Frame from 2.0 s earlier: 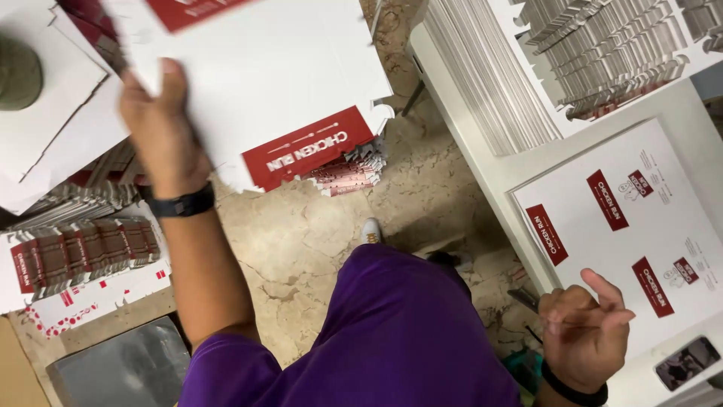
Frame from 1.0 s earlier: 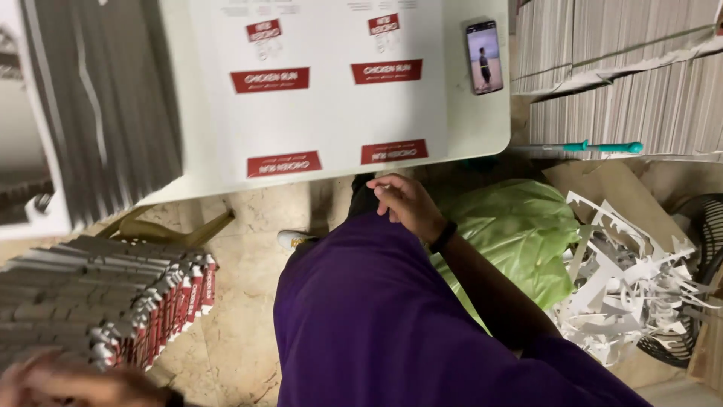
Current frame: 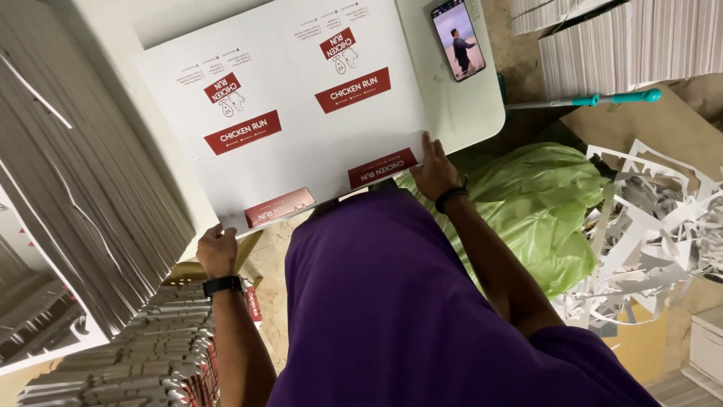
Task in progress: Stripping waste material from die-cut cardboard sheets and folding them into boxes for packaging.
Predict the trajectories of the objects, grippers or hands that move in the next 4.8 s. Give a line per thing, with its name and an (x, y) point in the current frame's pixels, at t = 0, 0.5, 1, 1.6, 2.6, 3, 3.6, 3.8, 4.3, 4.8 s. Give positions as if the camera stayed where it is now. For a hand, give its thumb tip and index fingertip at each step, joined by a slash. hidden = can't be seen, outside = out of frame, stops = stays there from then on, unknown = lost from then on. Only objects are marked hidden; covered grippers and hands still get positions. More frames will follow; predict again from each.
left hand: (233, 231)/(222, 227) (225, 232)/(213, 224) (225, 228)/(214, 224) (220, 225)/(215, 222) (224, 207)/(217, 206) (201, 223)/(191, 224) (249, 247)/(211, 228) (245, 249)/(212, 232) (256, 250)/(218, 231) (360, 184)/(359, 194)
right hand: (409, 167)/(423, 131) (402, 168)/(425, 133) (398, 168)/(423, 134) (400, 168)/(424, 134) (399, 171)/(423, 136) (436, 131)/(440, 130) (408, 176)/(430, 136) (414, 178)/(432, 142) (413, 172)/(436, 138) (420, 160)/(428, 152)

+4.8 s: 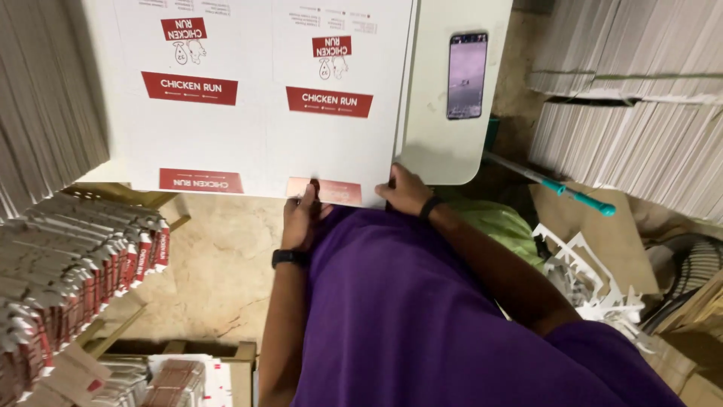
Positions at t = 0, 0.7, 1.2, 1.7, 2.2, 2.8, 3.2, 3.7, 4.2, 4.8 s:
batch of printed Chicken Run cardboard sheets: (262, 93) (259, 98) (257, 101) (260, 107) (263, 89) (264, 94) (267, 92) (270, 92) (268, 91) (261, 90)
left hand: (308, 181)/(306, 187) (312, 182)/(317, 191) (310, 188)/(314, 194) (314, 194)/(317, 192) (316, 183)/(318, 192) (355, 190)/(387, 134) (361, 193)/(385, 128) (350, 182)/(387, 128) (357, 180)/(389, 126) (360, 176)/(380, 125)
right hand: (375, 185)/(388, 179) (321, 180)/(306, 112) (333, 173)/(304, 108) (337, 167)/(307, 106) (343, 156)/(328, 113) (387, 188)/(361, 202) (387, 189)/(372, 211) (384, 191)/(360, 213) (374, 179)/(362, 203) (354, 181)/(363, 198)

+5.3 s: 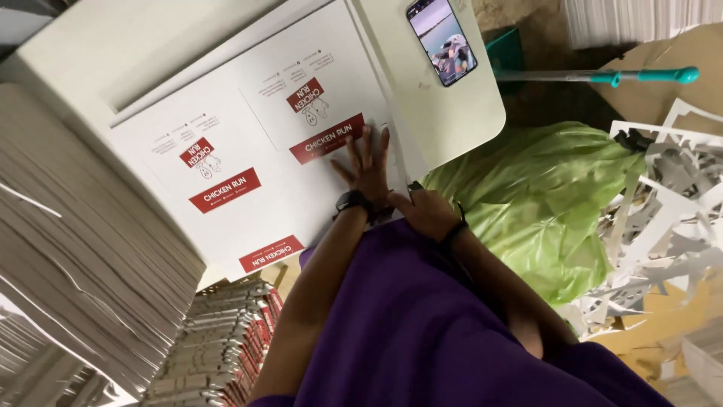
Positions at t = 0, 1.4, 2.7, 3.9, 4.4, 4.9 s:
batch of printed Chicken Run cardboard sheets: (275, 162) (267, 163) (247, 160) (263, 157) (264, 156) (241, 158)
left hand: (394, 185)/(386, 134) (353, 75)/(266, 55) (315, 82)/(252, 64) (378, 134)/(326, 69) (375, 132)/(325, 67) (299, 119)/(264, 103)
right hand: (383, 194)/(408, 212) (353, 63)/(361, 56) (295, 101)/(269, 74) (349, 51)/(356, 86) (326, 53)/(330, 75) (302, 96)/(311, 103)

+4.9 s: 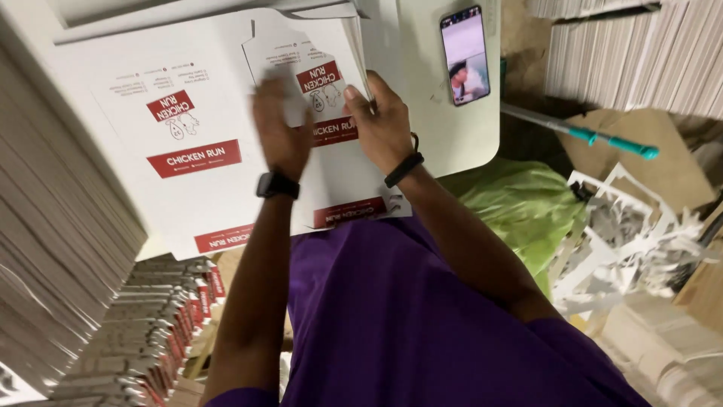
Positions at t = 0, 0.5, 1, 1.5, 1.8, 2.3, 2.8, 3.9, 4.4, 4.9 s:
batch of printed Chicken Run cardboard sheets: (254, 138) (256, 142) (251, 134) (242, 129) (251, 142) (255, 150) (263, 186) (266, 145) (263, 162) (267, 154)
left hand: (312, 101)/(280, 74) (258, 57)/(233, 14) (251, 51)/(225, 47) (237, 145)/(230, 158) (231, 168)/(220, 193) (241, 176)/(226, 208) (233, 222)/(212, 257) (275, 230)/(277, 227) (277, 232)/(276, 229) (289, 234)/(286, 234)
right hand: (346, 87)/(346, 94) (342, 110)/(350, 105) (269, 134)/(290, 156) (273, 139)/(295, 142) (277, 138)/(293, 146) (270, 143)/(295, 152) (282, 137)/(316, 124) (290, 155)/(303, 168) (300, 233)/(330, 227) (297, 221)/(326, 218)

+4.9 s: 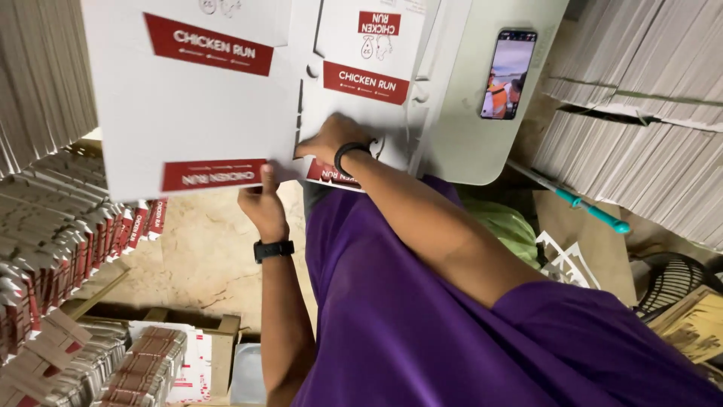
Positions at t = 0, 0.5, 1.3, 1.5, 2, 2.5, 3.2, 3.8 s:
batch of printed Chicken Run cardboard sheets: (288, 70) (295, 74) (294, 67) (295, 64) (292, 66) (290, 66) (293, 50) (302, 50)
left hand: (271, 167)/(266, 169) (315, 168)/(308, 175) (318, 164)/(312, 167) (289, 151)/(294, 160) (291, 156)/(297, 173) (299, 163)/(300, 184) (273, 146)/(284, 173) (442, 97)/(454, 53)
right hand: (292, 148)/(322, 158) (295, 162)/(337, 149) (297, 160)/(332, 135) (305, 163)/(334, 140) (310, 155)/(333, 141) (314, 147)/(333, 147) (345, 133)/(350, 130) (471, 186)/(468, 194)

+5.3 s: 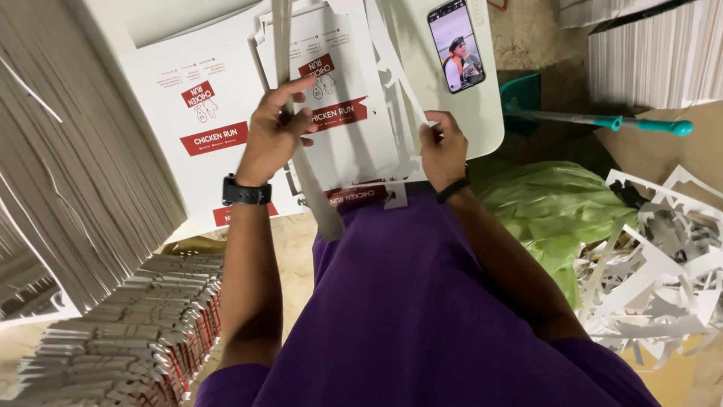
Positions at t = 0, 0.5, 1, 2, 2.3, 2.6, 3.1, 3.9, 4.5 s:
batch of printed Chicken Run cardboard sheets: (271, 127) (262, 126) (245, 127) (271, 127) stops
left hand: (308, 110)/(314, 80) (302, 118)/(290, 47) (229, 128)/(187, 71) (337, 98)/(340, 56) (362, 91)/(346, 40) (357, 118)/(367, 54) (356, 116)/(372, 54) (366, 112)/(379, 84) (317, 119)/(351, 98)
right hand: (426, 127)/(424, 118) (326, 166)/(320, 152) (336, 131)/(327, 100) (369, 89)/(364, 74) (362, 96)/(374, 60) (368, 84)/(371, 65) (366, 109)/(374, 60) (368, 176)/(378, 155) (395, 172)/(384, 172)

